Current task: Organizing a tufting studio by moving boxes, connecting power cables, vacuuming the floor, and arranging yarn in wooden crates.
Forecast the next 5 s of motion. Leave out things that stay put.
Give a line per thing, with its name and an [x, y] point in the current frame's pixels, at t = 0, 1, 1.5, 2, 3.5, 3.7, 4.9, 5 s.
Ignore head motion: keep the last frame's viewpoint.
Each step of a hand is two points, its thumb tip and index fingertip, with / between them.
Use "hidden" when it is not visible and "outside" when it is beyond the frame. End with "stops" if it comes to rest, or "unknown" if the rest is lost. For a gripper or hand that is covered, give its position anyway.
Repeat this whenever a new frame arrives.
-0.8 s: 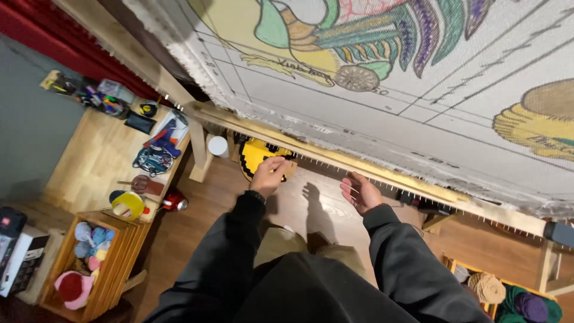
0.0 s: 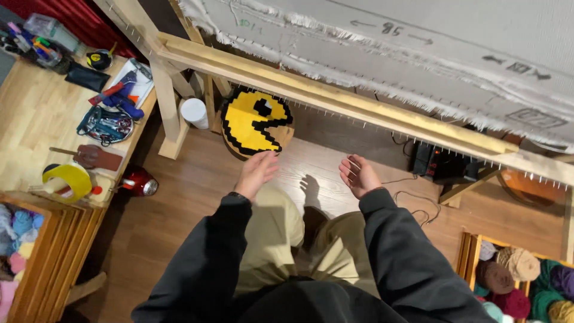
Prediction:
round stool with yellow Pac-Man cushion: [257, 121] [252, 116] [255, 120] [248, 128] [179, 212] [163, 203] hidden hidden
left hand: [273, 151]/[271, 152] [231, 125]/[231, 140] [238, 142]/[233, 148] [242, 146]/[237, 156] [169, 218]/[153, 225] [197, 174]/[188, 169] [350, 198]/[335, 215] [359, 205]/[347, 220]
right hand: [354, 155]/[348, 157] [272, 152]/[279, 144] [277, 149]/[282, 143] [295, 148]/[304, 140] [298, 157]/[302, 157] [303, 164]/[308, 163] [406, 239]/[400, 228] [407, 242]/[401, 230]

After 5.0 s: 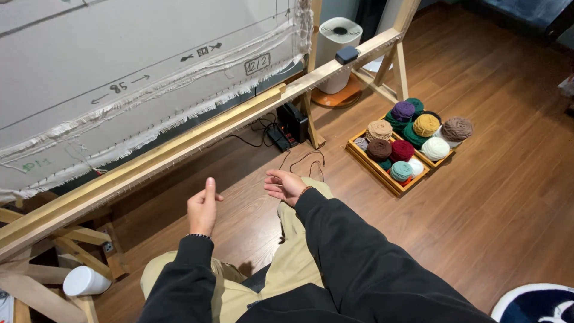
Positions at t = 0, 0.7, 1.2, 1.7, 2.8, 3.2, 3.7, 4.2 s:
left hand: [211, 180]/[222, 198] [233, 189]/[230, 188] [211, 195]/[224, 203] [208, 209]/[223, 213] [208, 210]/[221, 212] [197, 211]/[215, 214] [197, 205]/[216, 207] [198, 202]/[217, 207]
right hand: [268, 171]/[266, 172] [259, 178]/[258, 178] [258, 188]/[257, 182] [258, 184]/[256, 184] [268, 180]/[268, 178] [264, 179]/[265, 179] [266, 175]/[266, 176] [275, 173]/[275, 175]

